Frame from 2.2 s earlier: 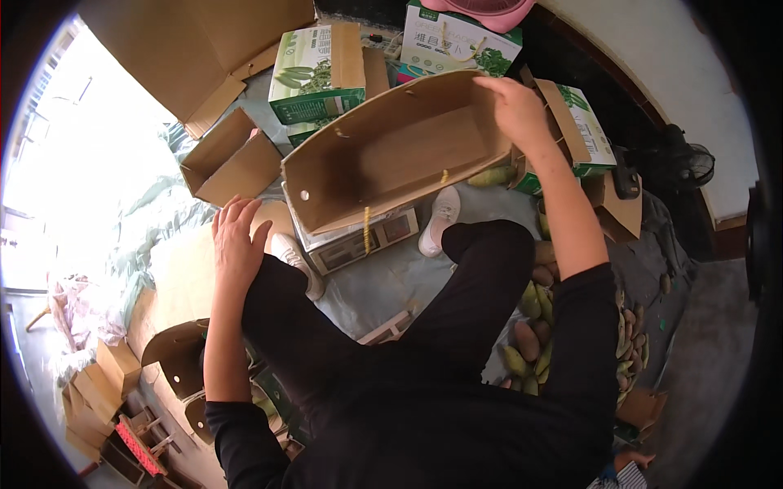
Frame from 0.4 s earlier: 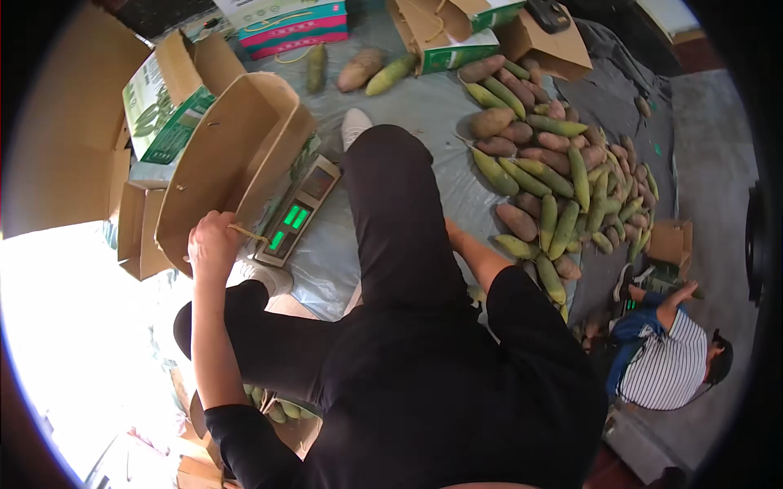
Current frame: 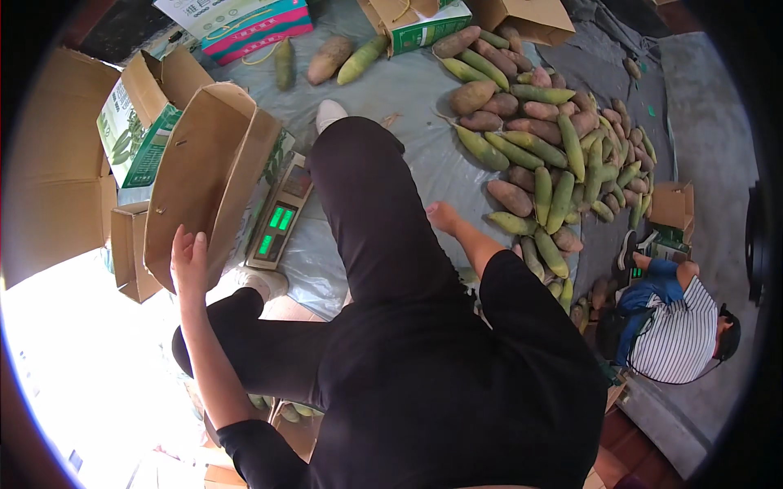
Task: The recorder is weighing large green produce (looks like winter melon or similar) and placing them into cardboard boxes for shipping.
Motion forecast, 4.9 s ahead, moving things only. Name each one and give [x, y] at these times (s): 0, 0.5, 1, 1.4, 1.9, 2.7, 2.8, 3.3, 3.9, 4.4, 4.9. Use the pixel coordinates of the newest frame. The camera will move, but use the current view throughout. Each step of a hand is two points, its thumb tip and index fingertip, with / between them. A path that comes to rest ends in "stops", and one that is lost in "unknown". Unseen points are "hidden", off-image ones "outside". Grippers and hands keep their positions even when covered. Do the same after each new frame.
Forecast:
open cardboard box with yellow rope handles: [210, 186] [211, 188] [215, 185] [212, 187] [210, 186] [206, 195] [206, 197] [205, 202] [212, 198] stops
plump green melon: [482, 148] [482, 148] [475, 140] [462, 162] [419, 139] [226, 72] [174, 121] [238, 199] hidden hidden hidden
left hand: [201, 236]/[182, 226] [221, 251]/[214, 244] [222, 251]/[216, 246] [220, 254]/[214, 250] [225, 250]/[219, 244] [220, 260]/[223, 249] [219, 260]/[222, 248] [222, 260]/[224, 252] [220, 258]/[211, 251] [215, 261]/[208, 253] [221, 256]/[214, 250]
right hand: [427, 214]/[428, 219] [472, 170]/[474, 163] [485, 164]/[494, 141] [473, 169]/[481, 146] [459, 181]/[457, 165] [240, 87]/[214, 47] [196, 137]/[167, 103] [242, 185]/[226, 180] [410, 80]/[406, 63] [492, 234]/[497, 216] [504, 233]/[503, 224]

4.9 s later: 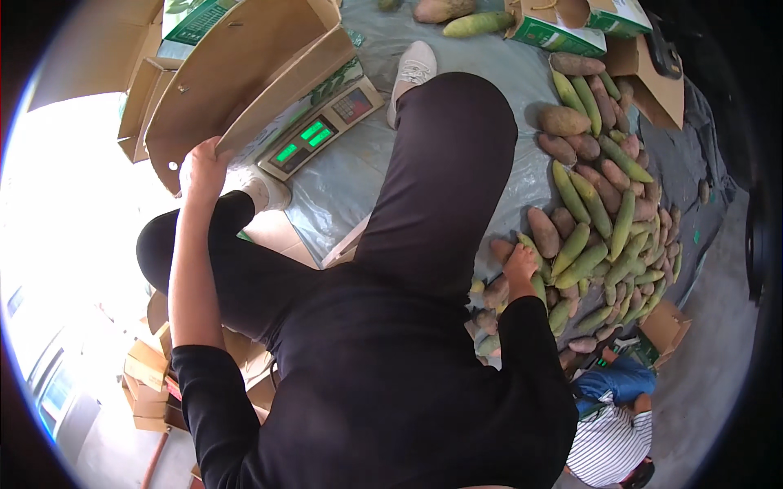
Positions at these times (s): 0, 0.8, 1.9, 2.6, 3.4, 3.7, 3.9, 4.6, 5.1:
brown oblong melon: [503, 251] [523, 83] [295, 57] stops
reddish-brown oblong melon: hidden hidden hidden hidden [527, 226] [511, 164] [490, 157] [473, 104] hidden
long green melon: hidden hidden hidden hidden [578, 253] [563, 193] [540, 163] [545, 157] [545, 157]
left hand: [230, 152]/[226, 142] [230, 161]/[238, 153] [230, 157]/[236, 154] [231, 151]/[227, 144] [222, 152]/[217, 143] [219, 157]/[215, 147] [226, 153]/[224, 144] [225, 156]/[222, 150] [226, 159]/[223, 156]
right hand: [517, 257]/[520, 248] [516, 109]/[531, 81] [276, 46]/[266, 27] [495, 164]/[500, 152] [478, 201]/[481, 194] [449, 207]/[450, 199] [461, 204]/[464, 194] [479, 168]/[485, 151] [476, 128]/[473, 114]

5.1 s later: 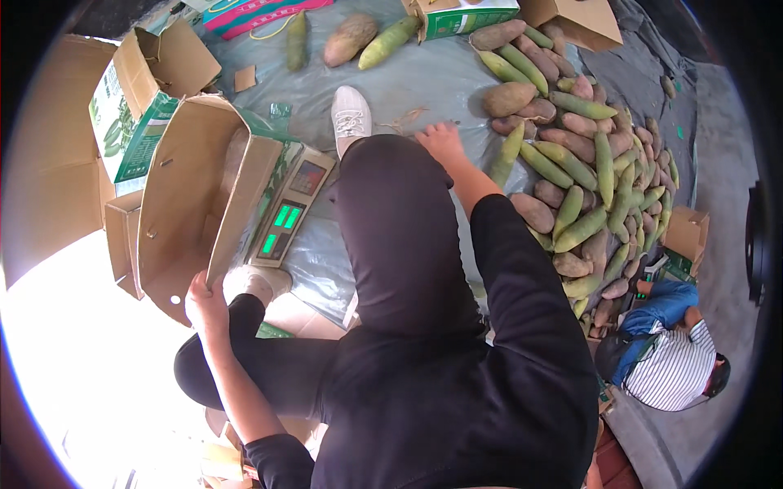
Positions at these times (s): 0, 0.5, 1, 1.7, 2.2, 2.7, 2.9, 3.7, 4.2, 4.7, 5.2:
reddish-brown oblong melon: hidden hidden hidden [257, 50] [200, 254] [219, 230] stops
long green melon: [507, 155] [507, 155] [507, 155] [507, 155] [507, 155] [507, 155] [507, 154] [510, 151] [465, 201] [426, 174] [356, 130]
left hand: [219, 278]/[215, 275] [222, 273]/[220, 266] [224, 277]/[224, 272] [228, 279]/[230, 274] [222, 282]/[224, 274] [224, 275]/[221, 271] [222, 276]/[219, 271] [219, 280]/[214, 277] [218, 279]/[212, 276] [219, 283]/[216, 277] [227, 281]/[228, 270]
right hand: [432, 144]/[423, 132] [462, 184]/[456, 167] [467, 179]/[468, 165] [298, 94]/[280, 28] [218, 248]/[209, 240] [157, 186]/[145, 147] [382, 56]/[384, 35] [477, 185]/[482, 175] [432, 198]/[436, 174] [453, 221]/[456, 207] [476, 165]/[480, 141]

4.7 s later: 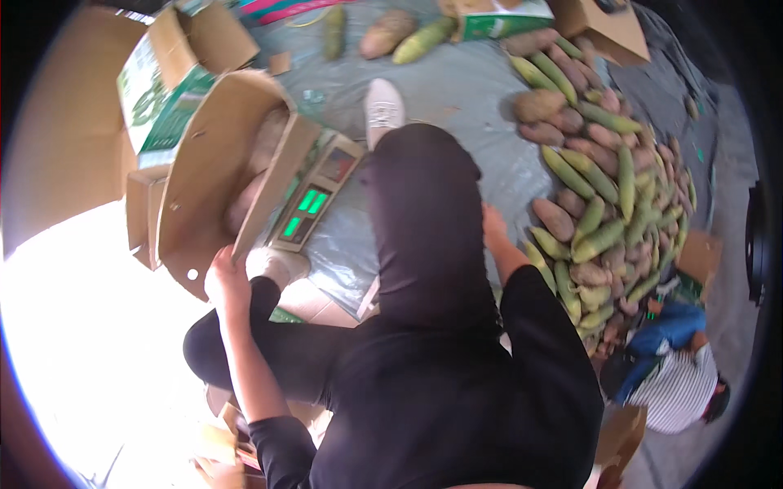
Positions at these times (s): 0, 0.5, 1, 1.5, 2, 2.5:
open cardboard box with yellow rope handles: [229, 181] [237, 177] [240, 182] [237, 183] [241, 178] [251, 174]
long green melon: [461, 171] [404, 118] [306, 46] [249, 169] stops
left hand: [243, 254]/[241, 247] [252, 252]/[254, 241] [263, 253]/[265, 247] [263, 250]/[265, 244] [251, 247]/[248, 241] [254, 241]/[248, 233]
right hand: [480, 223]/[484, 210] [509, 170]/[514, 147] [330, 72]/[295, 23] [231, 169]/[217, 159] [376, 58]/[368, 32] [493, 244]/[495, 237]

